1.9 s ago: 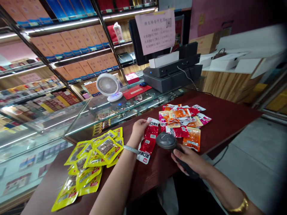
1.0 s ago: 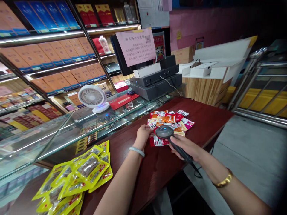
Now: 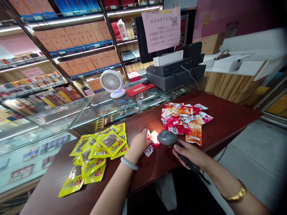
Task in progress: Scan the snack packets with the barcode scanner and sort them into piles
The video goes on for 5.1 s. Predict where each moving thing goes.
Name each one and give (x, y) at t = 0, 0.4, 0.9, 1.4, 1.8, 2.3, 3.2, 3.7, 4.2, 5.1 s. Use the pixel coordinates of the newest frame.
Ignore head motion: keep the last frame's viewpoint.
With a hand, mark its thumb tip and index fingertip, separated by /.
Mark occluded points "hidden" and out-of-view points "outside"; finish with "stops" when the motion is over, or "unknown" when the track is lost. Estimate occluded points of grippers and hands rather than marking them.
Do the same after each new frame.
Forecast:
black barcode scanner: (176, 146) (179, 145) (179, 141) (135, 126) (137, 124) (139, 127) (140, 128) (139, 130) stops
red and white snack packet: (152, 143) (152, 129) (160, 122) hidden hidden hidden hidden hidden hidden hidden
yellow snack packet: (111, 142) (111, 142) (111, 142) (111, 142) (111, 142) (122, 134) stops
yellow snack packet: hidden hidden hidden hidden hidden (101, 146) (95, 150) (101, 142) (115, 137) (128, 143)
left hand: (151, 141)/(149, 135) (152, 125)/(148, 123) (161, 124)/(155, 117) (111, 139)/(101, 136) (109, 140)/(105, 138) (118, 126)/(119, 127) (116, 135)/(111, 129) (109, 135)/(104, 133) (118, 130)/(118, 127) (110, 136)/(103, 132)
right hand: (173, 146)/(175, 151) (177, 143)/(177, 148) (176, 140)/(177, 146) (133, 123)/(133, 129) (135, 122)/(135, 126) (135, 127)/(138, 130) (136, 128)/(140, 130) (135, 130)/(138, 132) (135, 131)/(138, 133) (135, 130)/(140, 133)

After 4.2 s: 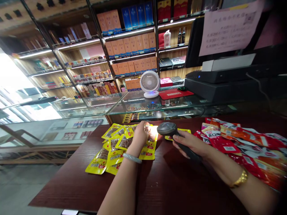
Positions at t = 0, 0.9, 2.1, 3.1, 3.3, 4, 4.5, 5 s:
yellow snack packet: (150, 134) (169, 149) stops
yellow snack packet: (148, 149) (148, 149) (148, 149) (152, 144) (153, 146) (166, 138) (169, 143) (169, 143)
yellow snack packet: hidden (127, 137) (164, 138) (170, 136) (170, 136) hidden hidden hidden
yellow snack packet: hidden (141, 130) (141, 130) (141, 130) (141, 130) (141, 130) (146, 130) (153, 133)
left hand: (147, 128)/(148, 125) (137, 132)/(132, 125) (158, 133)/(159, 125) (146, 129)/(145, 130) (146, 130)/(146, 131) (165, 133)/(166, 131) (151, 133)/(145, 129) (153, 135)/(150, 126)

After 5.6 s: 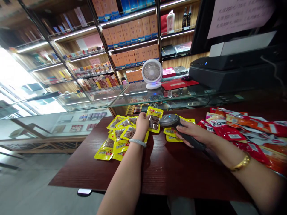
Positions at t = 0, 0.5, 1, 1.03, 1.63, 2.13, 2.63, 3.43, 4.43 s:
yellow snack packet: (154, 119) (157, 116) (182, 120) (182, 120) (182, 120) (182, 120) (182, 120) hidden hidden
yellow snack packet: (130, 133) (130, 133) (139, 137) (139, 137) (147, 125) (151, 119) (163, 119) (167, 117) (167, 117)
yellow snack packet: hidden hidden hidden hidden hidden hidden (129, 127) (133, 129) (145, 127)
left hand: (148, 115)/(147, 116) (153, 114)/(151, 114) (149, 124)/(149, 121) (147, 127)/(147, 124) (144, 116)/(142, 118) (145, 111)/(143, 116) (163, 116)/(162, 114) (137, 125)/(136, 120) (150, 131)/(146, 124)
right hand: (175, 126)/(173, 126) (174, 129)/(175, 132) (176, 128)/(176, 130) (176, 128)/(176, 130) (176, 128)/(176, 131) (174, 132)/(176, 135) (175, 132)/(178, 135) (175, 131)/(177, 135) (174, 130)/(176, 134)

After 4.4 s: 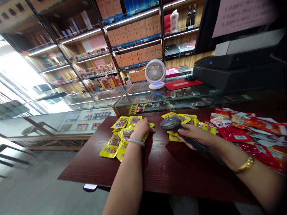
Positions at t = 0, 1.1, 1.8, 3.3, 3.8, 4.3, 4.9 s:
black barcode scanner: (180, 131) (182, 128) (180, 130) (177, 134) (183, 126) (180, 130) (167, 155)
yellow snack packet: (148, 127) (152, 121) (175, 119) (187, 118) stops
yellow snack packet: (127, 137) (127, 137) (127, 137) (148, 132) (157, 127) (166, 123) (166, 123)
left hand: (153, 130)/(149, 123) (150, 117)/(146, 116) (167, 116)/(168, 112) (142, 134)/(138, 134) unknown
right hand: (177, 130)/(179, 134) (179, 128)/(179, 132) (180, 130)/(180, 134) (177, 134)/(175, 139) (184, 125)/(177, 130) (179, 128)/(177, 133) (163, 159)/(164, 157)

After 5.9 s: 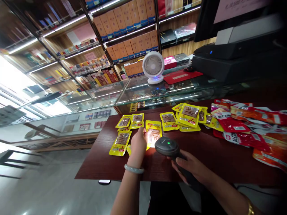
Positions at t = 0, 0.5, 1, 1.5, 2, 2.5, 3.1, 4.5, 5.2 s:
black barcode scanner: (176, 158) (180, 154) (178, 156) (178, 154) (180, 153) (178, 154) (184, 152) stops
yellow snack packet: (153, 133) (164, 121) (165, 122) (165, 122) hidden hidden hidden hidden hidden
yellow snack packet: (132, 148) (132, 148) (145, 145) (151, 132) (170, 119) (170, 120) (170, 120) hidden hidden
yellow snack packet: (137, 121) (137, 121) (137, 121) (137, 121) (137, 121) (137, 120) (150, 134) (169, 120) (169, 120)
yellow snack packet: (120, 143) (120, 143) (120, 143) (120, 143) (120, 143) (120, 143) (120, 143) (127, 144) (158, 130)
left hand: (146, 134)/(146, 133) (162, 119)/(162, 120) (140, 145)/(136, 142) (149, 133)/(143, 131) (164, 122)/(163, 116) (140, 125)/(132, 122) (150, 143)/(143, 139) (130, 143)/(122, 142) (156, 130)/(151, 125)
right hand: (175, 159)/(171, 159) (179, 154)/(175, 156) (177, 156)/(171, 156) (178, 154)/(173, 155) (179, 153)/(173, 155) (178, 154)/(172, 153) (183, 151)/(176, 151) (184, 153)/(177, 152) (186, 152)/(178, 152)

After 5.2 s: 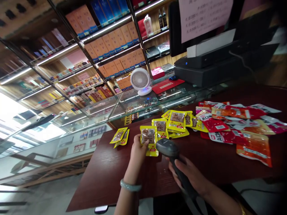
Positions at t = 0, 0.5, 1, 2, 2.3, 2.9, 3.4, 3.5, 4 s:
black barcode scanner: (175, 161) (176, 160) (174, 160) (173, 165) (174, 164) (151, 160) (135, 149) (138, 147) (152, 142)
yellow snack packet: (149, 140) (159, 127) (160, 129) (160, 129) hidden hidden hidden hidden hidden
yellow snack packet: (118, 136) (118, 136) (120, 135) (144, 136) (152, 125) (160, 124) stops
yellow snack packet: (123, 139) (123, 139) (123, 139) (123, 139) (123, 139) (114, 149) (121, 144) (123, 144) (129, 143)
left hand: (148, 141)/(143, 136) (154, 128)/(151, 121) (122, 137)/(113, 134) (137, 138)/(138, 137) (147, 126)/(144, 124) (133, 138)/(132, 134) (128, 145)/(119, 145) (128, 146)/(122, 144) (132, 147)/(127, 144)
right hand: (174, 160)/(169, 161) (176, 157)/(170, 158) (173, 160)/(169, 159) (174, 166)/(170, 168) (174, 165)/(171, 167) (149, 158)/(148, 162) (130, 144)/(133, 148) (132, 142)/(135, 146) (147, 137)/(147, 141)

